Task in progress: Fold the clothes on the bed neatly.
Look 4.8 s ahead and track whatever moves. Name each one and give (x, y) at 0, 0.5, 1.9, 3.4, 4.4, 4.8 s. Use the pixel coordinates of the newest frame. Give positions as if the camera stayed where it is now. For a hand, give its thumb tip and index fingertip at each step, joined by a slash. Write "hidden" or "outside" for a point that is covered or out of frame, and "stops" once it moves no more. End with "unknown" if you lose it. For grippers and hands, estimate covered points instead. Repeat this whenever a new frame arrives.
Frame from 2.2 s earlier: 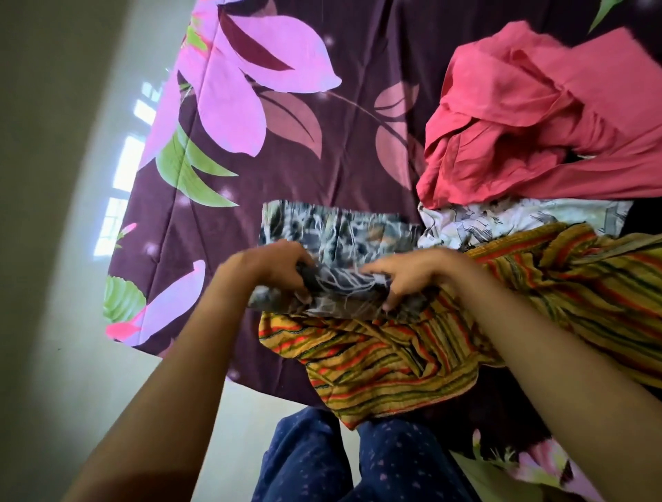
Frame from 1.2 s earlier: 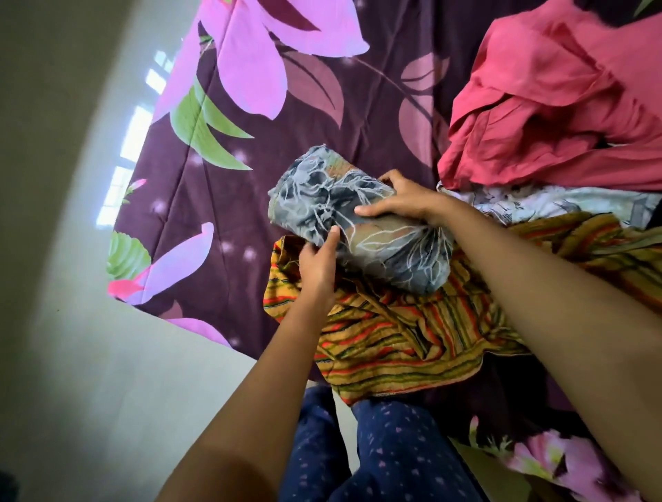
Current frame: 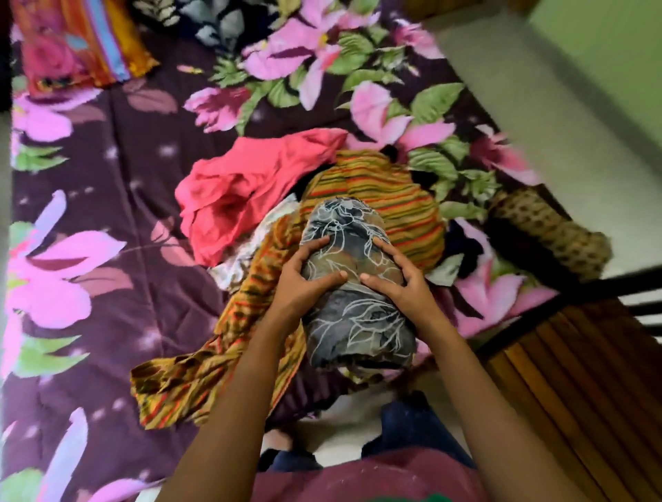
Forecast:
grey leaf-print garment: (354, 285) (586, 254) (540, 208) stops
yellow striped pants: (310, 223) (310, 223) (310, 223) (314, 254) (308, 253) (295, 147)
left hand: (348, 278)/(333, 242) (596, 242)/(572, 213) (512, 218)/(515, 210) (307, 257)/(306, 252) (277, 223)/(276, 209) (256, 53)/(256, 34)
right hand: (359, 279)/(368, 241) (605, 245)/(609, 217) (542, 203)/(534, 190) (326, 245)/(321, 236) (299, 211)/(285, 204) (282, 19)/(281, 22)

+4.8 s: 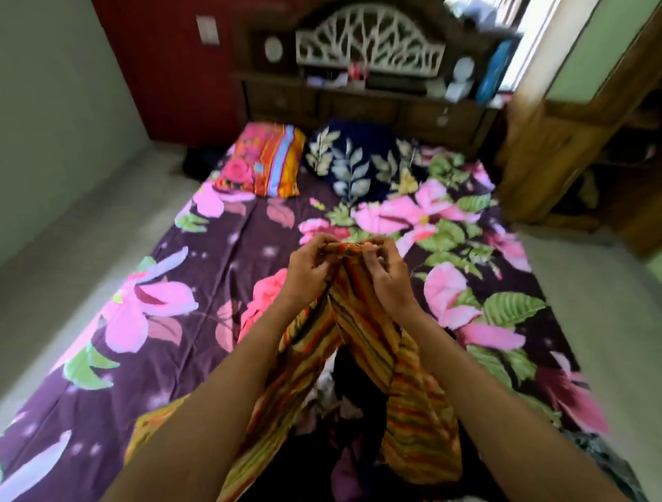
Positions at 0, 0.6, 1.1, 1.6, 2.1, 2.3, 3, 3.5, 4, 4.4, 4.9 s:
yellow striped pants: (346, 311) (417, 169) (502, 193) (471, 213) (475, 209) (447, 180) (421, 117) (399, 92) (279, 76) (40, 183) outside
left hand: (335, 258)/(340, 249) outside (411, 189)/(427, 170) (362, 165)/(356, 160) outside outside outside outside outside outside outside
right hand: (361, 247)/(360, 247) outside outside outside outside outside outside outside outside outside outside

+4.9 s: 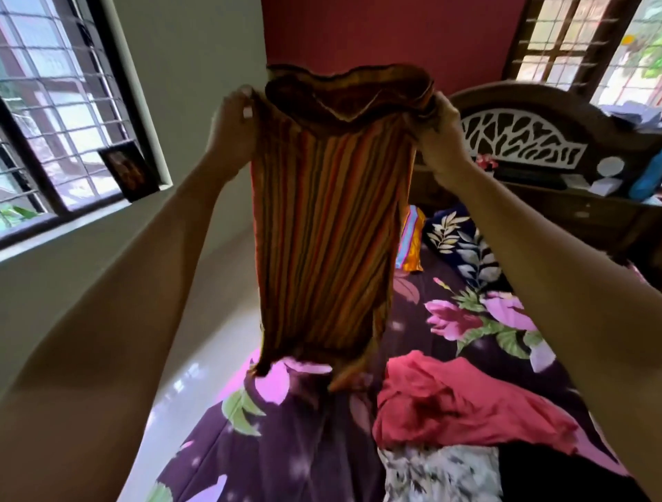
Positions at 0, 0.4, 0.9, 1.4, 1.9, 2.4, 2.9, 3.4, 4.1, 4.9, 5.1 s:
yellow striped pants: (331, 228) (312, 297) (318, 402) (328, 498) (318, 458) (325, 475) (327, 479) (323, 484) (322, 489) outside outside
left hand: (258, 120)/(265, 113) (241, 291)/(247, 292) outside/(272, 491) outside outside/(276, 496) outside outside outside outside outside outside
right hand: (402, 119)/(404, 112) (365, 281)/(362, 280) (370, 470)/(370, 464) outside outside/(376, 484) outside outside outside outside outside outside

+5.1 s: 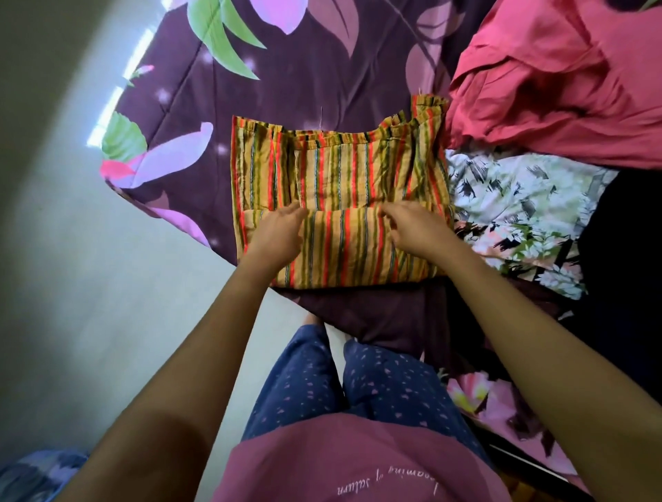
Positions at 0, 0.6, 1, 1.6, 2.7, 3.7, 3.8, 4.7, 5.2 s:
yellow striped pants: (339, 207) (343, 206) (342, 261) (344, 232) (380, 233) (317, 243) (321, 244) (277, 240) (391, 199)
left hand: (292, 232)/(305, 203) (315, 268)/(321, 223) (304, 298)/(306, 297) (336, 259)/(333, 222) (389, 265)/(389, 247) (310, 241)/(303, 213) (320, 238)/(308, 210) (237, 208)/(279, 210) (339, 213)/(383, 215)
right hand: (398, 229)/(382, 206) (390, 263)/(378, 228) (410, 294)/(376, 284) (398, 251)/(398, 215) (439, 233)/(484, 217) (350, 230)/(363, 212) (362, 231)/(384, 219) (309, 229)/(303, 219) (441, 206)/(422, 184)

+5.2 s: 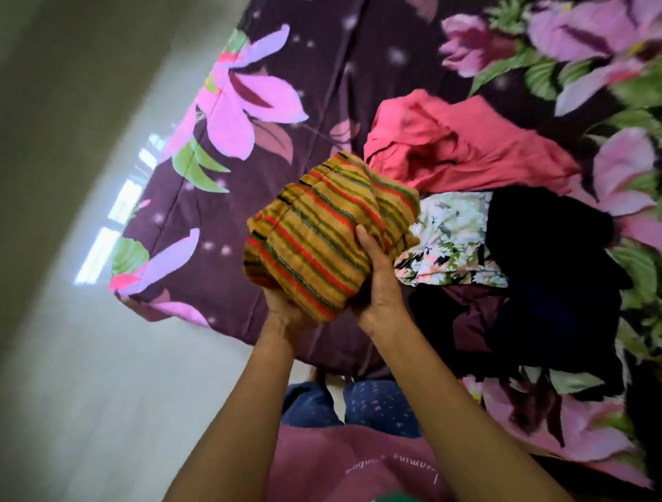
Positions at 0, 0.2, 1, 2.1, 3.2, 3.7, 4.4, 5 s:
yellow striped pants: (326, 236) (365, 241) (628, 359) (627, 434) (625, 432) (625, 432) hidden hidden
navy blue leggings: (548, 321) (548, 321) (548, 321) (548, 321) (547, 310) (614, 285) outside outside
left hand: (297, 253)/(327, 250) (294, 213)/(315, 220) (636, 346)/(619, 321) (602, 445)/(613, 406) (547, 315)/(531, 299) outside unknown
right hand: (349, 229)/(346, 225) (397, 237)/(396, 221) (652, 358)/(659, 333) (635, 435)/(646, 431) (587, 324)/(596, 313) outside unknown

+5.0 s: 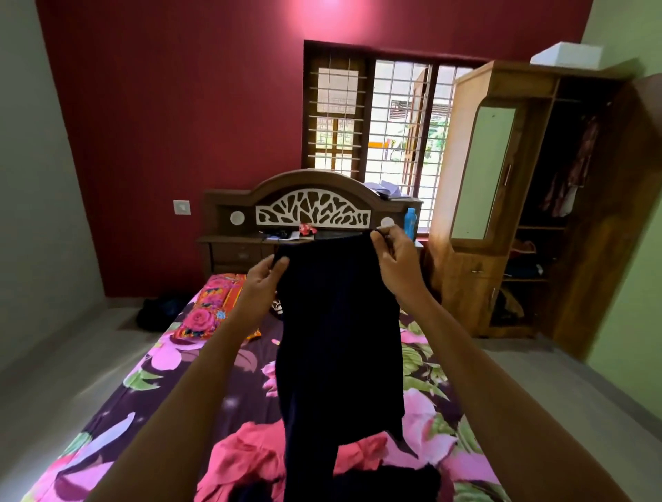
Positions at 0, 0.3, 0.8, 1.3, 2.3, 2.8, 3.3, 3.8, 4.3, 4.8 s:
navy blue leggings: (336, 347) (300, 360) (310, 328) (308, 300) (261, 320) (84, 346) (54, 379) (23, 323) outside outside
left hand: (287, 259)/(299, 261) (334, 234)/(330, 243) (300, 286)/(288, 276) (225, 171)/(257, 187) (227, 158)/(248, 167) outside outside outside outside outside
right hand: (370, 235)/(366, 238) (324, 261)/(321, 232) (379, 187)/(374, 187) (407, 180)/(397, 182) (276, 235)/(263, 212) (100, 190)/(94, 210) (94, 217)/(101, 211) (84, 258)/(73, 249) outside outside

